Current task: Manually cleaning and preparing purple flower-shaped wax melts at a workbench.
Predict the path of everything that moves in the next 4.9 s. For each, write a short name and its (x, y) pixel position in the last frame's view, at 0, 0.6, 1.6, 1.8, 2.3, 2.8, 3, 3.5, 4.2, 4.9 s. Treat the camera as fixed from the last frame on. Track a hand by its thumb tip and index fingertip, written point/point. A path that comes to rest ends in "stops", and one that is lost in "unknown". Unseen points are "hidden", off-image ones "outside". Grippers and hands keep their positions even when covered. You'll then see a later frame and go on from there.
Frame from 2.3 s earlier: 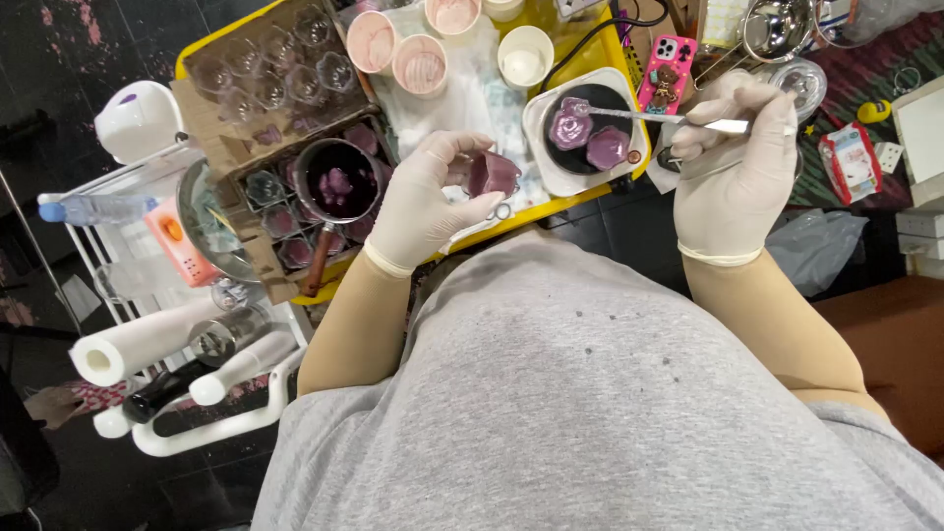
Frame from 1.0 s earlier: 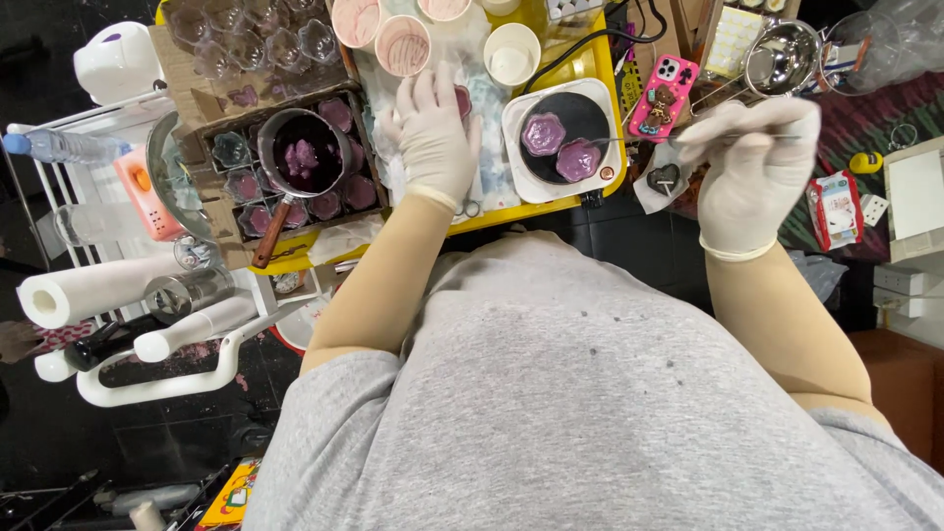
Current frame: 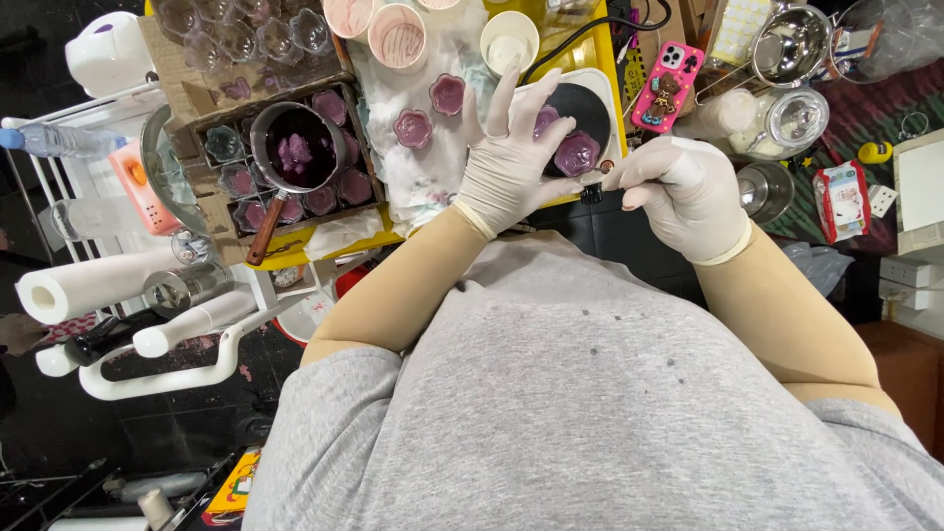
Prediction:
thin metal spatula: (602, 180) (597, 183) (592, 183) (603, 178) (603, 166) (606, 168) (611, 159) (602, 179) (609, 165) (609, 167)
left hand: (584, 185)/(566, 125) (584, 182)/(562, 137) (580, 183)/(559, 135) (580, 184)/(556, 138) (584, 185)/(561, 142) (558, 168)/(571, 142) (552, 159)/(577, 137) (578, 186)/(549, 135) (588, 176)/(560, 132) (585, 179)/(555, 135)

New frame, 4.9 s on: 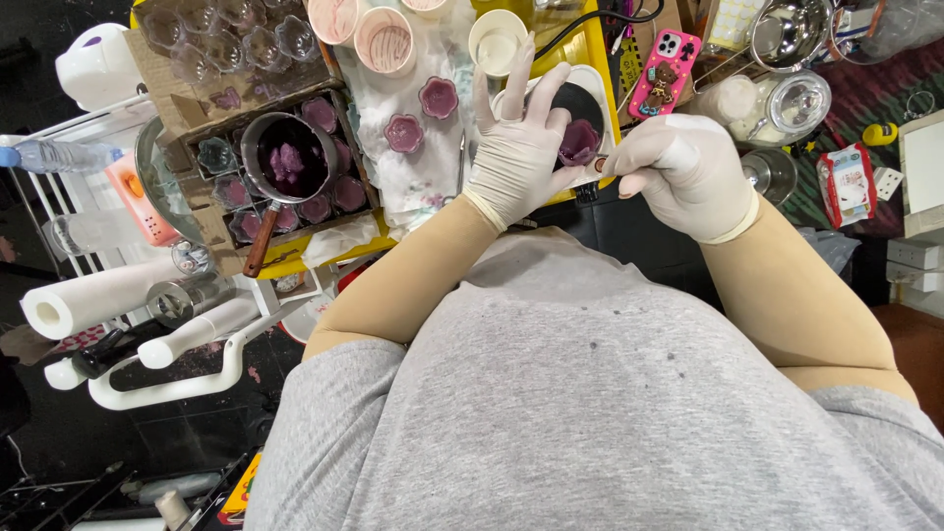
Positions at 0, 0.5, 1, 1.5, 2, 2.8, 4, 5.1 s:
flower-shaped plastic cup with purple wax: (580, 142) (581, 142) (584, 144) (475, 176) (443, 168) (447, 164) (452, 164) (455, 166)
thin metal spatula: (603, 158) (617, 146) (660, 172) (483, 182) (442, 175) (445, 173) stops
left hand: (582, 170)/(549, 127) (587, 174)/(562, 126) (591, 174)/(570, 122) (490, 199)/(458, 161) (465, 190)/(425, 161) (468, 187)/(431, 156) (472, 189)/(434, 156) (477, 188)/(437, 159)
right hand: (607, 191)/(626, 165) (649, 166)/(648, 150) (736, 196)/(731, 149) (505, 188)/(506, 181) (451, 178)/(452, 172) (451, 177)/(453, 174) (451, 182)/(450, 174) (457, 194)/(454, 182)

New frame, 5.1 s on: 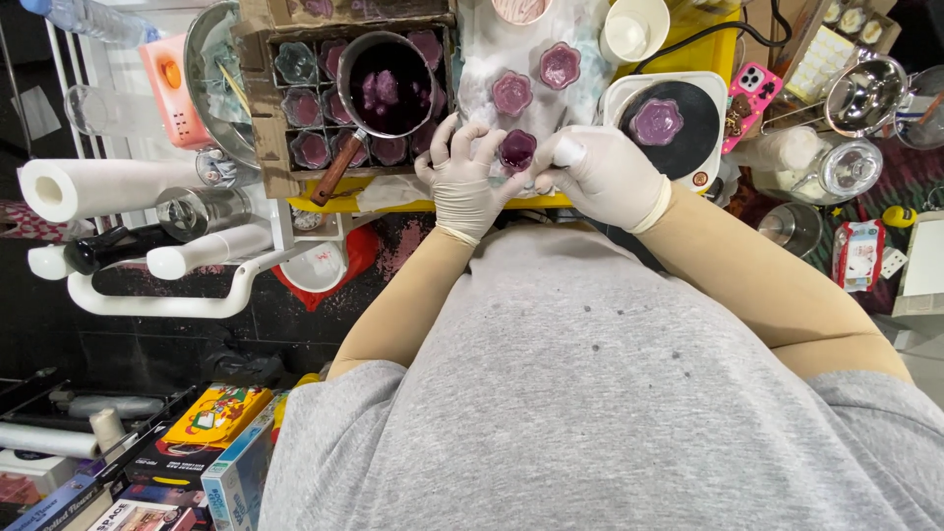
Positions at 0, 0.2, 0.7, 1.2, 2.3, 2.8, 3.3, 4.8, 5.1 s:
thin metal spatula: (534, 162) (533, 162) (538, 155) (538, 148) (525, 145) (550, 145) (532, 148) (557, 136) (558, 141)
right hand: (535, 180)/(540, 167) (535, 175)/(539, 165) (537, 172)/(547, 158) (539, 160)/(548, 148) (524, 148)/(536, 141) (550, 143)/(562, 138) (530, 153)/(541, 148) (553, 135)/(555, 132) (558, 145)/(558, 139)

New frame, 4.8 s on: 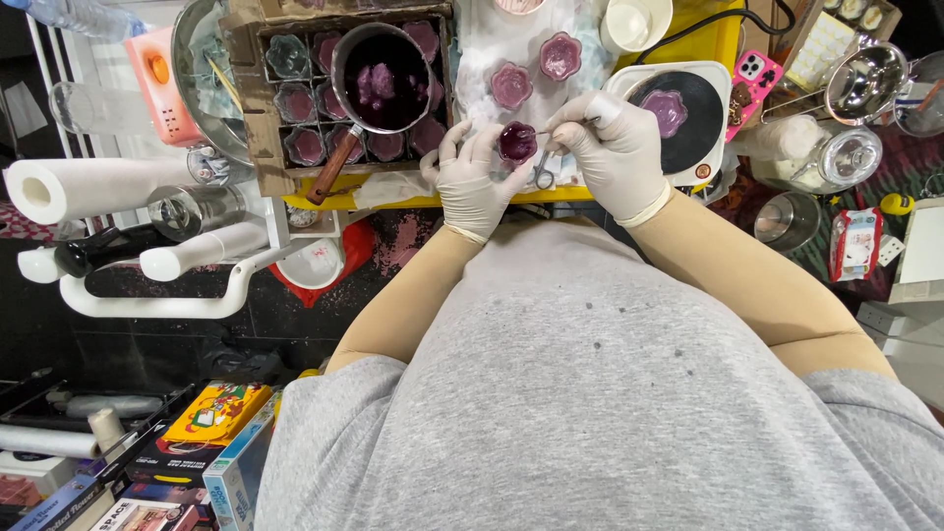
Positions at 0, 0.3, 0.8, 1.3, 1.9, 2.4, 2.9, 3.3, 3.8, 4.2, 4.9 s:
flower-shaped plastic cup with purple wax: (518, 142) (516, 143) (504, 148) (388, 140) (282, 82) (258, 54) (268, 51) (293, 56) hidden hidden hidden
thin metal spatula: (558, 130) (559, 135) (552, 145) (425, 135) (276, 65) (259, 33) (301, 47) (325, 46) (346, 50) (372, 43) (376, 49)
left hand: (534, 166)/(501, 129) (533, 167)/(501, 128) (522, 173)/(487, 133) (411, 164)/(368, 121) (306, 109)/(251, 53) (278, 87)/(249, 34) (271, 94)/(236, 29) (272, 95)/(233, 40) (274, 90)/(247, 27) (271, 75)/(252, 8) (257, 63)/(244, 8)
right hand: (553, 128)/(555, 126) (559, 139)/(558, 133) (586, 158)/(578, 139) (480, 157)/(471, 128) (324, 83)/(332, 62) (303, 54)/(304, 41) (344, 54)/(337, 46) (365, 27)/(355, 30) (389, 38)/(383, 24) (426, 35)/(425, 20) (422, 39)/(423, 23)

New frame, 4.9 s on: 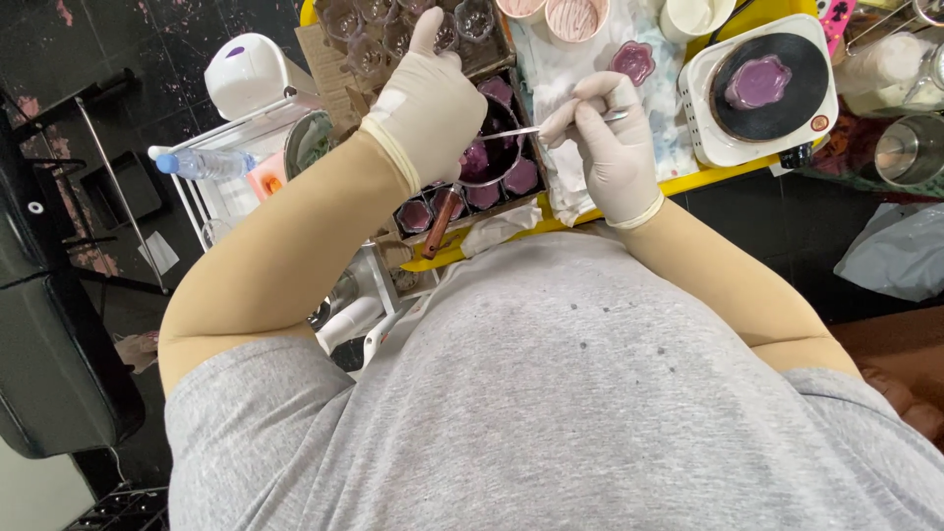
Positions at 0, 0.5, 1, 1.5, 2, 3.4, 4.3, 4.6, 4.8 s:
flower-shaped plastic cup with purple wax: hidden hidden hidden (434, 152) (433, 151) (430, 157) (438, 163) (446, 159) (464, 152)
thin metal spatula: (540, 128) (544, 119) (553, 117) (554, 125) (546, 128) (481, 165) (516, 164) (503, 186) (526, 184)
left hand: (438, 171)/(425, 133) (449, 126)/(434, 134) (439, 128)/(426, 133) (434, 184)/(411, 136) (442, 172)/(422, 122) (449, 170)/(420, 136) (454, 178)/(426, 145) (460, 167)/(432, 146) (476, 165)/(448, 134)
right hand: (581, 106)/(581, 93) (594, 90)/(582, 77) (607, 89)/(597, 77) (606, 102)/(596, 93) (599, 103)/(588, 94) (523, 169)/(517, 157) (556, 144)/(556, 142) (546, 194)/(544, 189) (570, 194)/(573, 198)

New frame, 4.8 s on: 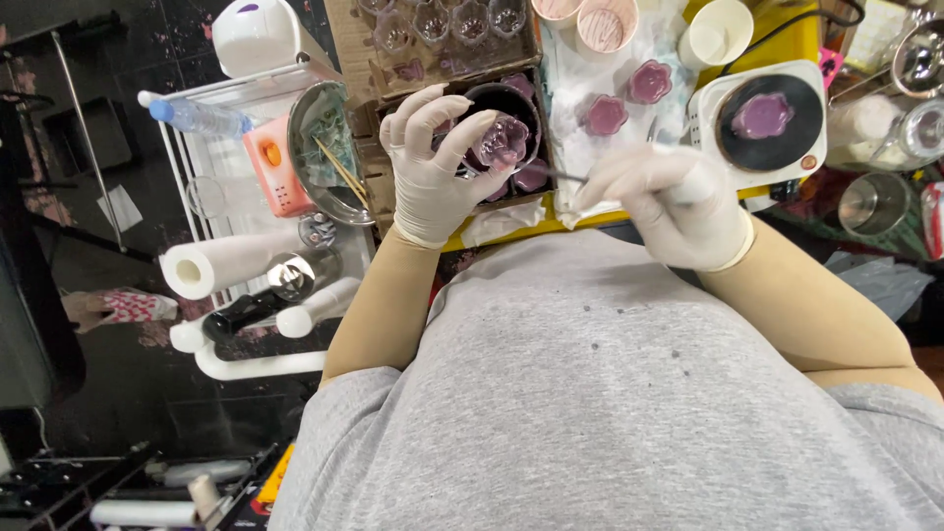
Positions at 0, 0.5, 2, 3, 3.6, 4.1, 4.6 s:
flower-shaped plastic cup with purple wax: (500, 142) (526, 142) (530, 146) (530, 165) (503, 156) (512, 151) (519, 152)
thin metal spatula: (575, 178) (608, 157) (594, 146) (611, 132) (581, 141) (598, 137) (603, 137)
left hand: (507, 157)/(491, 121) (534, 150)/(519, 122) (542, 163)/(518, 123) (548, 182)/(522, 142) (500, 173)/(501, 126) (503, 167)/(512, 122) (508, 158)/(525, 125)
right hand: (618, 193)/(622, 197) (652, 164)/(650, 165) (616, 171)/(602, 164) (676, 110)/(653, 110) (616, 129)/(605, 125) (646, 122)/(637, 114) (653, 120)/(640, 109)

